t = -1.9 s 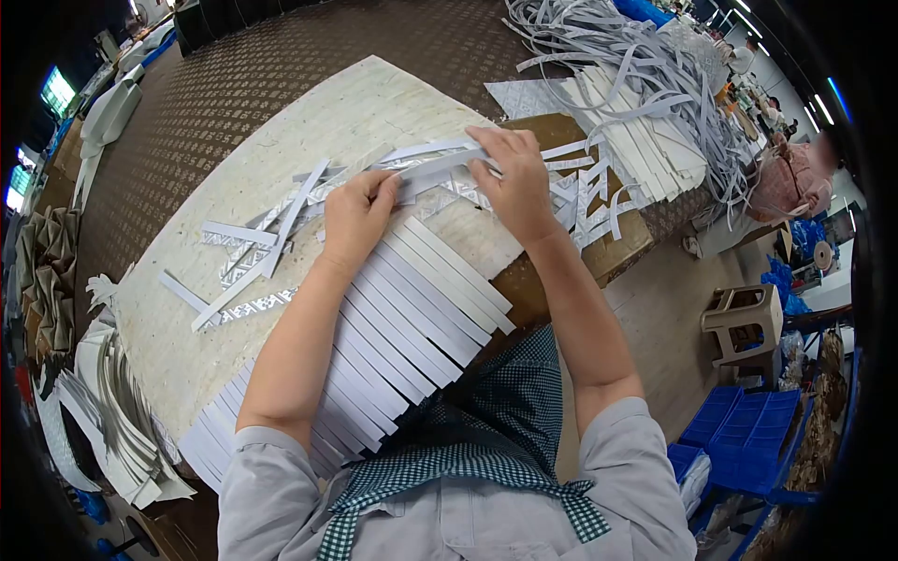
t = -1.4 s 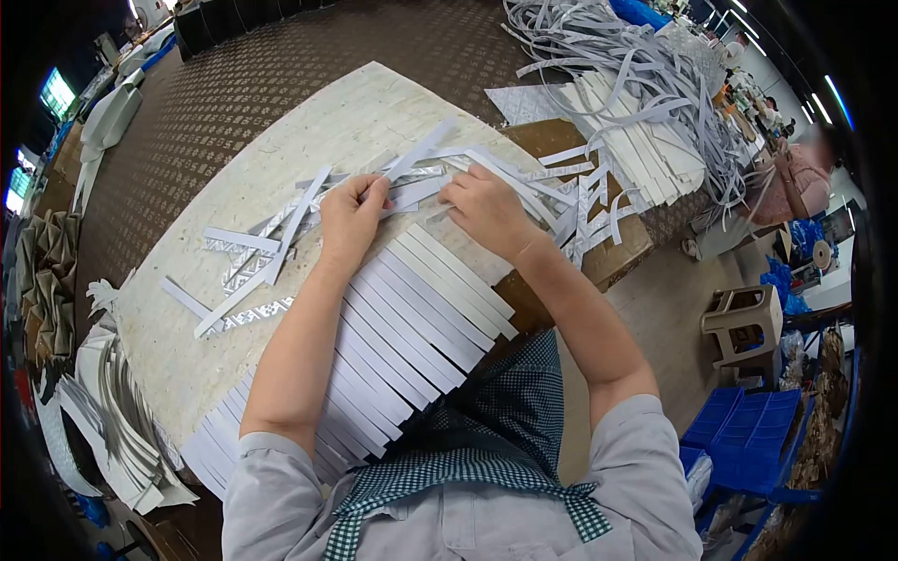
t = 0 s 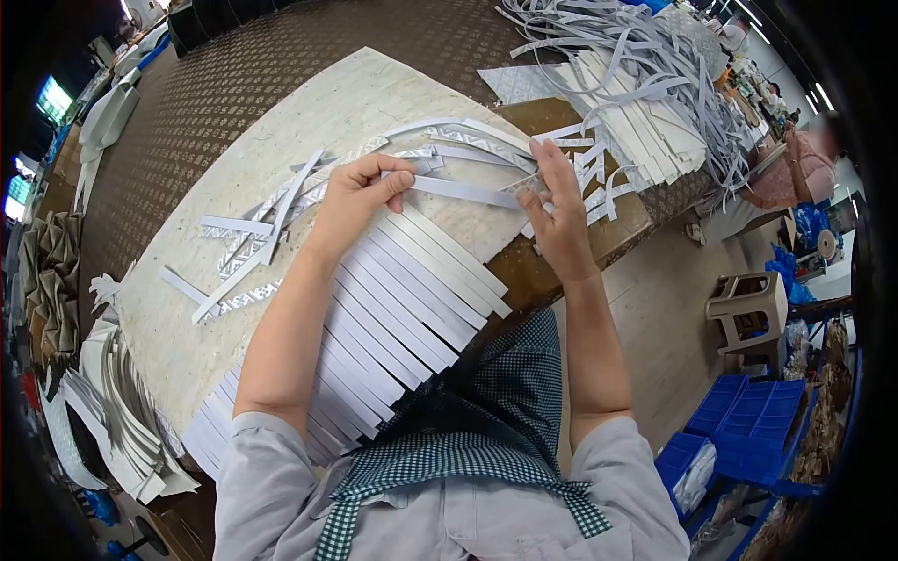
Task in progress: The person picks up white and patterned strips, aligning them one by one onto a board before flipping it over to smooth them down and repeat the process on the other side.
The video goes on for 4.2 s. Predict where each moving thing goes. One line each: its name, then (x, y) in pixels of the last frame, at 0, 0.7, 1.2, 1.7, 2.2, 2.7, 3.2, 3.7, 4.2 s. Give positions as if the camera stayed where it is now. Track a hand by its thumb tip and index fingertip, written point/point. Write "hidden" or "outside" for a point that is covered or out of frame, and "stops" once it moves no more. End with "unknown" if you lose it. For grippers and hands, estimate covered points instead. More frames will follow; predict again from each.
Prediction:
pale lavender strip: (463, 192) (469, 229) (462, 233) (466, 245) (475, 249) (491, 257) (477, 246) stops
lavender strip with patterned back: hidden (521, 186) (521, 186) (521, 186) (521, 186) (527, 187) (510, 186) (486, 210) (469, 225)
left hand: (406, 177)/(413, 173) (426, 189)/(422, 191) (418, 197)/(413, 194) (420, 195)/(421, 188) (426, 229)/(437, 223) (491, 196)/(481, 193) (483, 182)/(479, 182) (436, 177)/(439, 173) (423, 189)/(423, 187)
right hand: (521, 187)/(525, 153) (516, 259)/(517, 254) (509, 262)/(512, 261) (503, 272)/(510, 270) (507, 272)/(510, 270) (525, 265)/(526, 260) (523, 217)/(523, 189) (530, 244)/(524, 227) (508, 250)/(513, 248)

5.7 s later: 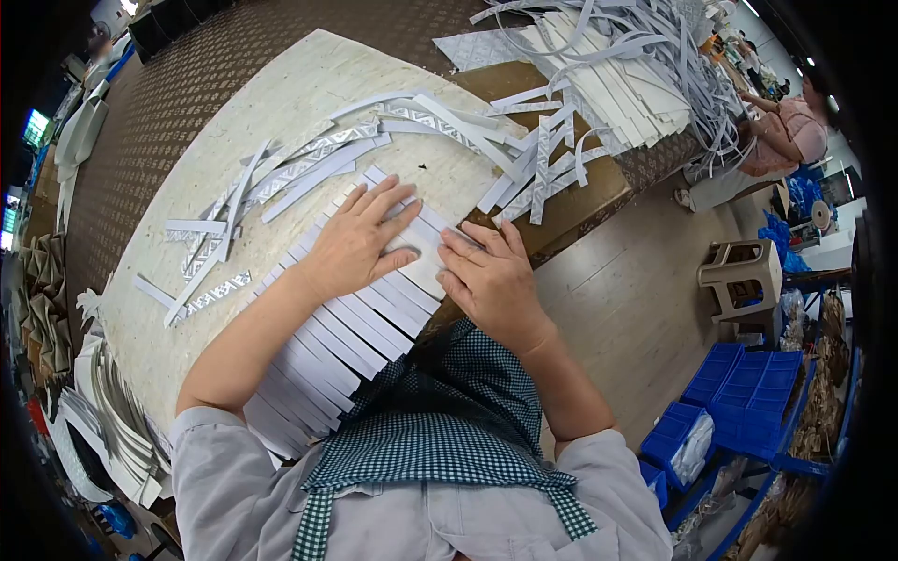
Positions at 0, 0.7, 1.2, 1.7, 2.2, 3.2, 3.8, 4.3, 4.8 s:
white strip: (460, 123) (434, 180) (432, 193) (431, 200) (444, 211) (434, 203) stops
lavender strip with patterned back: hidden (438, 126) (438, 126) (438, 126) (438, 126) (431, 160) (436, 178) (438, 183) (448, 190)
left hand: (412, 257)/(416, 205) (378, 143)/(378, 122) (382, 159)/(381, 158) (383, 160)/(383, 161) (385, 200)/(421, 187) (382, 119)/(394, 128) (388, 141)/(384, 145) (386, 147)/(382, 147) (398, 172)/(429, 161)
right hand: (443, 276)/(447, 253) (488, 208)/(494, 205) (476, 222)/(479, 218) (475, 225)/(478, 224) (473, 226)/(478, 225) (479, 194)/(491, 187) (483, 211)/(490, 210) (485, 216)/(487, 209) (481, 218)/(484, 212)

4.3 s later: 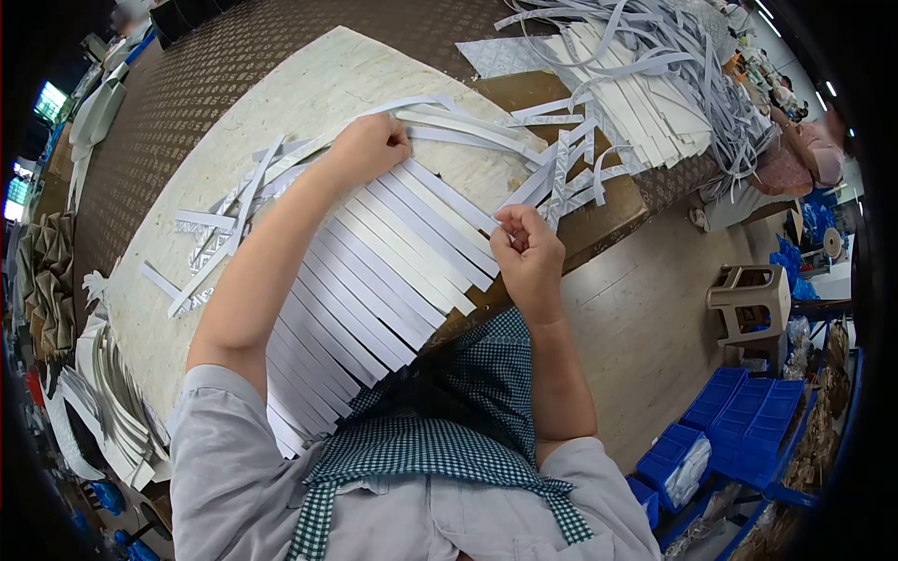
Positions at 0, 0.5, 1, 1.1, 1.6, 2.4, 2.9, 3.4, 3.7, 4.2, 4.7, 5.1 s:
lavender strip with patterned back: (452, 195) (461, 205) (482, 220) (461, 195) stops
pale lavender strip: hidden hidden hidden hidden hidden (468, 126) (436, 105) (412, 100) (403, 159) (418, 276) (428, 279) (422, 284)
bunch of patterned strips: (560, 175) (560, 175) (560, 175) (560, 175) (567, 170) (530, 205) (536, 205) (555, 203) (555, 183) (438, 92) (429, 99) (429, 99)
few lavender patterned strips: hidden hidden (552, 112) (552, 112) (552, 112) (552, 112) (552, 112) (552, 112) (552, 112) (552, 112) (546, 113) (522, 111)
left hand: (402, 152)/(398, 152) (413, 180)/(445, 170) (441, 221)/(464, 206) (464, 224)/(479, 206) (516, 237)/(504, 222) (409, 125)/(408, 128) (361, 110)/(360, 112) (349, 126)/(351, 132) (316, 169)/(318, 172) (352, 258)/(349, 253) (358, 259)/(356, 255) (357, 267)/(354, 260)
right hand: (498, 231)/(501, 224) (494, 233)/(498, 226) (543, 224)/(541, 206) (542, 212)/(535, 188) (543, 211)/(537, 189) (538, 165)/(535, 151) (528, 214)/(532, 184) (552, 209)/(558, 189) (533, 181)/(555, 185) (435, 58)/(454, 73) (584, 145)/(567, 107) (553, 109)/(547, 103)

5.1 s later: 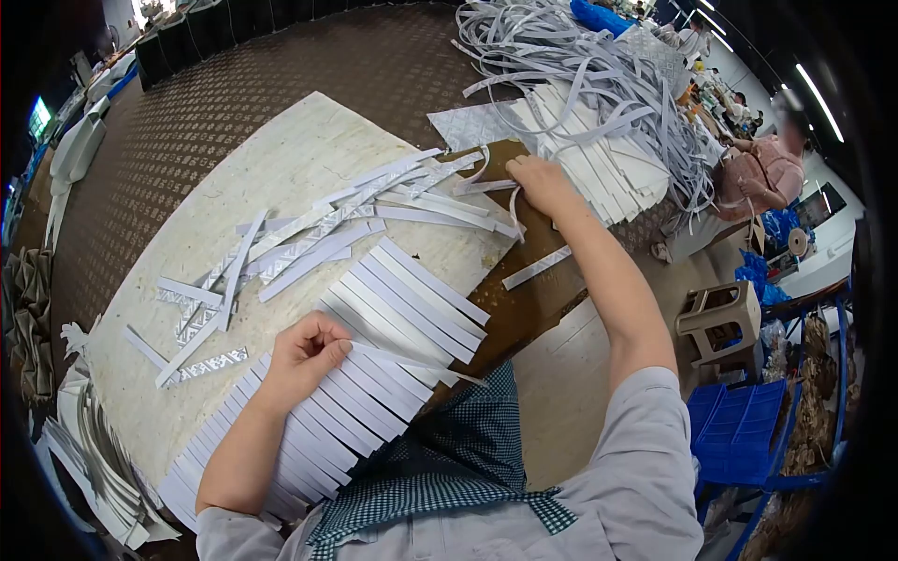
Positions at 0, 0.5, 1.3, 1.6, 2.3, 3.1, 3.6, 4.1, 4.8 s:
pale lavender strip: (410, 362) (403, 358) (428, 368) (460, 301) (452, 269) (467, 276) stops
white strip: hidden hidden (458, 214) (458, 214) (458, 214) (458, 214) (443, 209) (460, 241) (459, 261)
few lavender patterned strips: (491, 184) (420, 146) (375, 151) stops
left hand: (348, 348)/(344, 342) (346, 350)/(342, 346) (331, 323)/(332, 323) (382, 244)/(380, 241) (392, 229)/(391, 226) (407, 285)/(448, 275) (417, 289)/(445, 276) (397, 214)/(413, 201) (408, 221)/(406, 221)
right hand: (519, 179)/(514, 174) (437, 160)/(436, 132) (474, 383)/(470, 357) (493, 323)/(491, 310) (488, 298)/(487, 290) (490, 294)/(490, 295) (484, 230)/(489, 221) (511, 265)/(511, 261) (510, 288)/(509, 286)

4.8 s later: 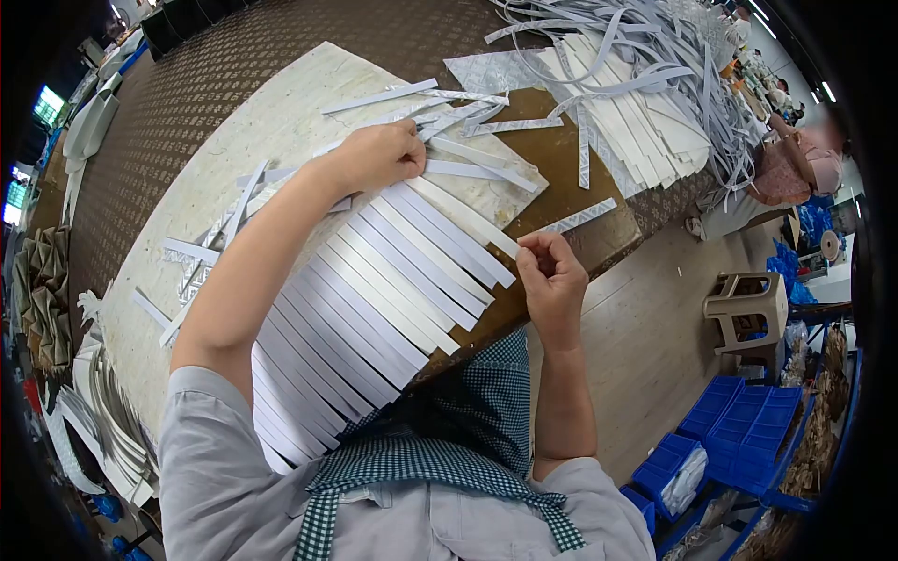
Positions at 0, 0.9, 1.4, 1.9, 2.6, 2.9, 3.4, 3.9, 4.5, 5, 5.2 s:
white strip: (463, 215) (480, 233) (467, 224) stops
pale lavender strip: (460, 168) (460, 168) (444, 165) (448, 148) (486, 196) (490, 196) (470, 204) (474, 209) (465, 194) stops
white strip: hidden hidden (480, 149) (480, 149) (480, 149) (480, 149) (480, 149) (480, 149) (460, 144) (465, 159) (468, 169)
left hand: (414, 170)/(411, 170) (423, 224)/(455, 213) (430, 248)/(449, 227) (430, 250)/(452, 229) (420, 157)/(432, 146) (433, 161)/(435, 156) (418, 167)/(415, 166) (420, 162)/(422, 156) (430, 220)/(467, 200) (405, 134)/(416, 127) (405, 150)/(419, 142)
right hand: (524, 250)/(523, 246) (513, 257)/(514, 255) (509, 176)/(507, 165) (515, 172)/(519, 167) (540, 224)/(540, 224) (542, 225)/(541, 224) (517, 235)/(519, 233) (512, 239)/(516, 238) (514, 180)/(520, 173) (510, 179)/(511, 176) (522, 192)/(525, 190)

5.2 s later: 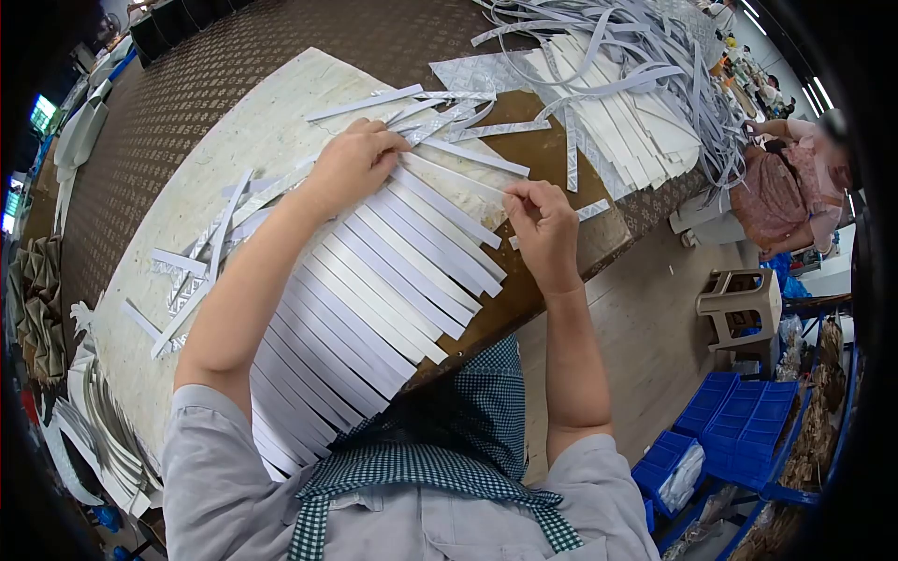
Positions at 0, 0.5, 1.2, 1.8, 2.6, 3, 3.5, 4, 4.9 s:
pale lavender strip: (448, 208) (448, 208) (451, 224) (459, 225) hidden hidden hidden hidden hidden
large off-white board: (279, 229) (279, 229) (279, 229) (279, 229) (279, 229) (279, 229) (277, 234) (283, 242) (265, 269)
left hand: (389, 158)/(403, 149) (390, 147)/(413, 129) (403, 158)/(431, 145) (411, 171)/(438, 160) (415, 230)/(436, 208) (436, 273)/(429, 207) (444, 288)/(445, 220) (434, 320)/(442, 252) (430, 415)/(431, 336)
right hand: (509, 198)/(511, 196) (502, 228)/(507, 218) (502, 251)/(510, 249) (502, 252)/(505, 251) (451, 263)/(447, 238) (443, 248)/(435, 222) (450, 259)/(456, 227) (449, 315)/(463, 265) (460, 317)/(455, 292)

